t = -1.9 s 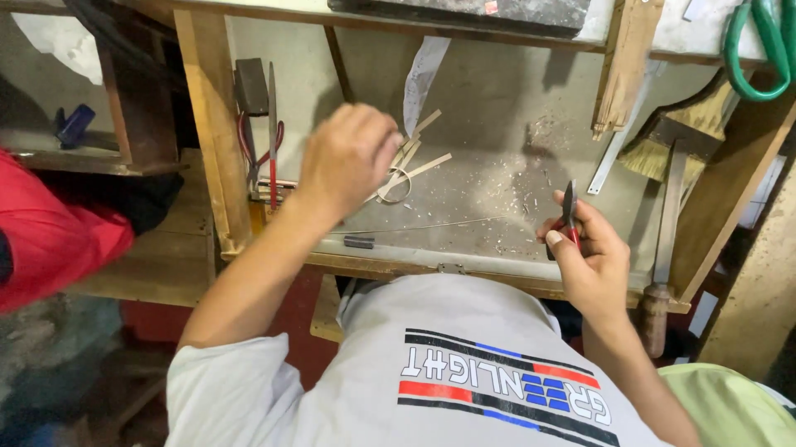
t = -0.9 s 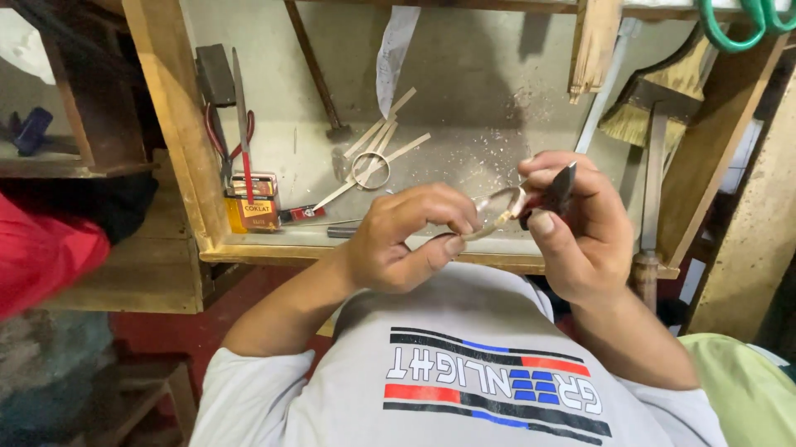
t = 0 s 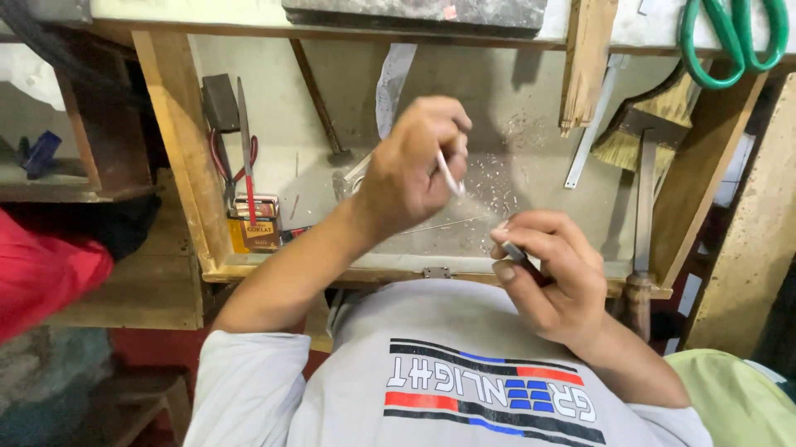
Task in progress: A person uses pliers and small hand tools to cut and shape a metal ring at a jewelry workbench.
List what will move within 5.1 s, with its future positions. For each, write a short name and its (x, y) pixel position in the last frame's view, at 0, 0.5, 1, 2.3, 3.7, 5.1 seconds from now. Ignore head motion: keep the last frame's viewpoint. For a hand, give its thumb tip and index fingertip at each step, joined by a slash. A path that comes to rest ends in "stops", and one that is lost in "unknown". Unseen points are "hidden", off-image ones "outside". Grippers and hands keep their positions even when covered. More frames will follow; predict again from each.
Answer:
red-handled cutting pliers: (520, 257) (542, 224) (544, 220) (538, 216) (552, 240) (544, 248)
silver bangle: (449, 173) (449, 93) (449, 10) (498, 245) (503, 269) (491, 256)
right hand: (501, 259)/(498, 233) (526, 230)/(524, 210) (528, 232)/(526, 204) (520, 206)/(520, 190) (530, 230)/(535, 210) (523, 253)/(515, 255)

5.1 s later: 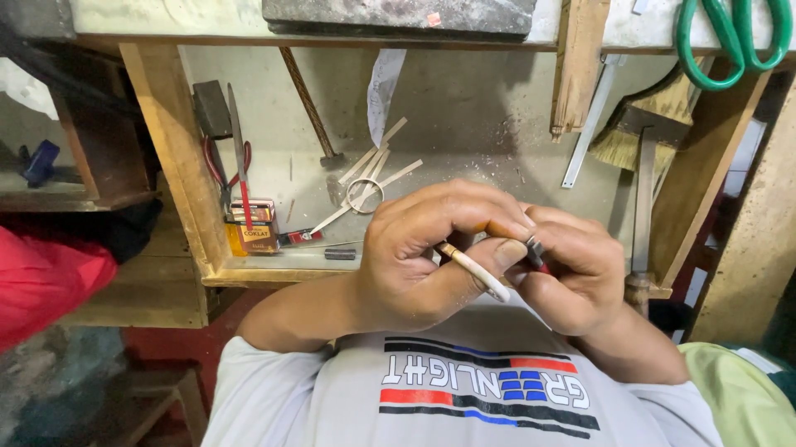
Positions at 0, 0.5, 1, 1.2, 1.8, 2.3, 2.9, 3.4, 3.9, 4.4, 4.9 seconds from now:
red-handled cutting pliers: (536, 256) (535, 254) (548, 273) (547, 269) (546, 267) (549, 283) (552, 268) (549, 270) (544, 263) (546, 264) (541, 272)
silver bangle: (475, 271) (477, 270) (485, 302) (484, 292) (484, 293) (495, 315) (507, 311) (503, 305) (488, 299) (484, 300) (485, 306)
left hand: (515, 246)/(519, 232) (514, 238)/(516, 230) (524, 274)/(528, 257) (524, 265)/(526, 249) (522, 263)/(525, 251) (537, 293)/(539, 265) (517, 301)/(521, 286) (510, 305)/(524, 282) (515, 268)/(522, 226) (525, 275)/(524, 250) (526, 285)/(520, 266)
right hand: (514, 260)/(506, 262) (526, 259)/(525, 276) (530, 270)/(524, 282) (521, 272)/(507, 274) (527, 266)/(512, 274) (530, 291)/(518, 285) (526, 256)/(508, 261) (530, 264)/(513, 259) (543, 263)/(517, 241) (539, 252)/(526, 242) (540, 259)/(524, 246)

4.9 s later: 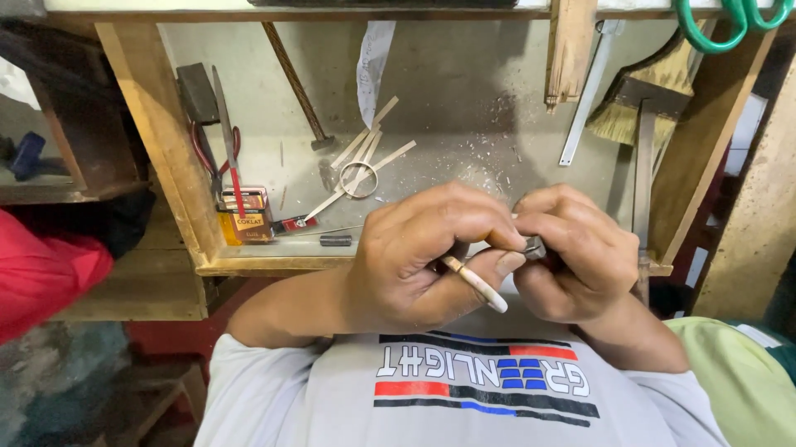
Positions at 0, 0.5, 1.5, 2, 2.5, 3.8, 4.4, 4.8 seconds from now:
red-handled cutting pliers: (536, 250) (535, 250) (544, 268) (543, 264) (544, 271) (588, 238) (580, 196) (579, 209)
silver bangle: (476, 283) (478, 284) (478, 293) (480, 284) (486, 298) (490, 272) (488, 221) (489, 200)
small metal pin: hidden hidden hidden hidden hidden (526, 236) (538, 216) (530, 229)
left hand: (518, 259)/(511, 241) (517, 260)/(511, 241) (518, 268)/(527, 251) (518, 259)/(518, 245) (519, 272)/(518, 259) (508, 265)/(498, 252) (486, 218)/(488, 207) (478, 222)/(476, 193)
right hand: (535, 237)/(518, 224) (533, 237)/(517, 225) (525, 272)/(519, 280) (518, 268)/(511, 272) (532, 269)/(516, 278) (544, 250)/(538, 226) (551, 211)/(547, 214) (548, 223)/(535, 219)

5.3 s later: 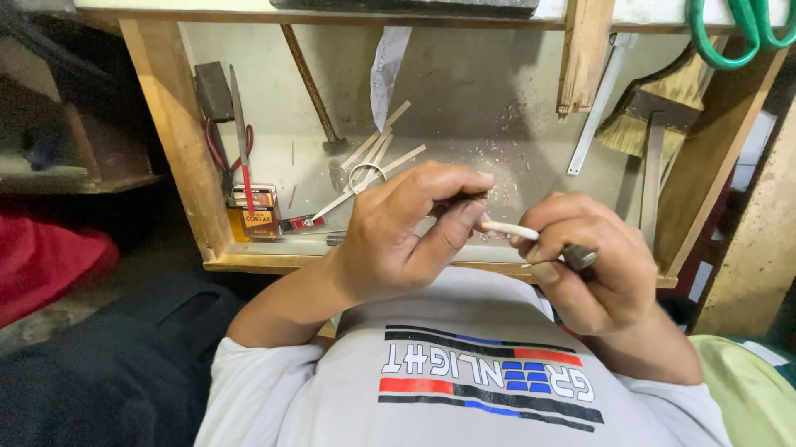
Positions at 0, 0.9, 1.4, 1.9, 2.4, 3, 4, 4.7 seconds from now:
red-handled cutting pliers: (578, 258) (591, 245) (590, 253) (560, 267) (545, 258) (560, 245) (558, 266) (551, 262)
silver bangle: (504, 228) (480, 277) (495, 291) (506, 307) (520, 290) (514, 294) (487, 276) (489, 289)
small metal pin: (532, 263) (527, 234) (530, 238) (530, 247) (524, 244) hidden hidden hidden
left hand: (477, 212)/(485, 188) (509, 248)/(490, 239) (509, 251)/(494, 249) (501, 282)/(505, 261) (501, 278)/(506, 267) (507, 252)/(529, 240) (504, 255)/(502, 233) (511, 261)/(504, 244)
right hand: (539, 260)/(536, 254) (555, 236)/(552, 225) (552, 239)/(556, 228) (550, 248)/(552, 235) (545, 257)/(544, 228) (547, 232)/(541, 216) (537, 272)/(534, 233) (537, 248)/(533, 237)

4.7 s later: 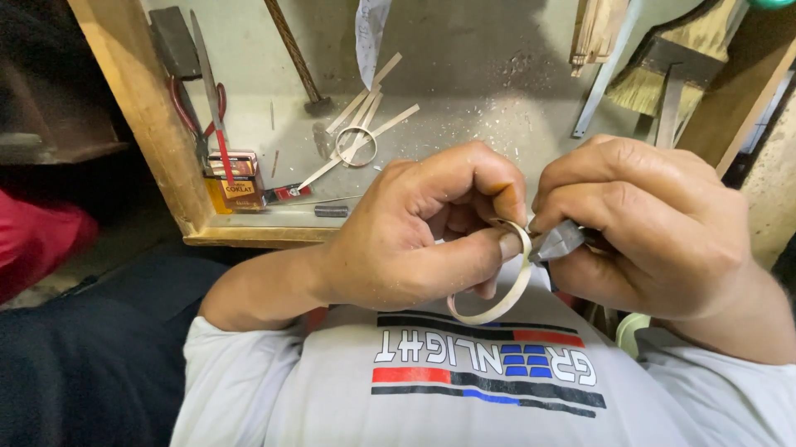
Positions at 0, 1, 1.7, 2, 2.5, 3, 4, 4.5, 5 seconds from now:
red-handled cutting pliers: (563, 241) (561, 264) (598, 259) (576, 296) (568, 169) (633, 205) (578, 215) (580, 190) (631, 208)
silver bangle: (494, 272) (518, 290) (526, 246) (533, 246) (486, 219) (503, 243) (518, 253) (505, 234) (528, 251)
left hand: (519, 240)/(512, 222) (509, 274)/(509, 260) (510, 254)/(507, 250) (513, 268)/(524, 252) (495, 192)/(492, 172) (513, 229)/(506, 202) (525, 245)/(513, 213) (524, 227)/(498, 199) (513, 209)/(514, 198)
right hand: (549, 225)/(543, 212) (549, 251)/(550, 215) (541, 295)/(554, 229) (540, 281)/(538, 252) (558, 212)/(537, 158) (580, 187)/(569, 171) (558, 198)/(538, 174) (565, 181)/(543, 157) (557, 192)/(561, 176)

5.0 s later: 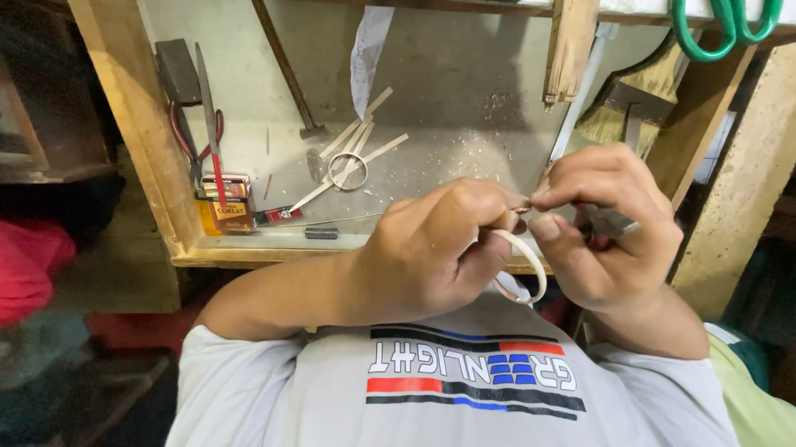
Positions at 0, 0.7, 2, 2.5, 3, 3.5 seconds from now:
red-handled cutting pliers: (606, 227) (613, 201) (610, 237) (610, 240) (604, 213) (605, 207)
silver bangle: (516, 266) (507, 254) (524, 211) (532, 220) (524, 208) (502, 234)
left hand: (502, 227)/(502, 217) (505, 225)/(495, 210) (504, 232)/(517, 211) (513, 226)/(518, 201) (519, 233)/(521, 213) (492, 205)/(511, 176)
right hand: (541, 213)/(544, 199) (555, 192)/(554, 185) (546, 230)/(548, 203) (546, 235)/(544, 217) (566, 226)/(550, 184) (558, 205)/(552, 183)

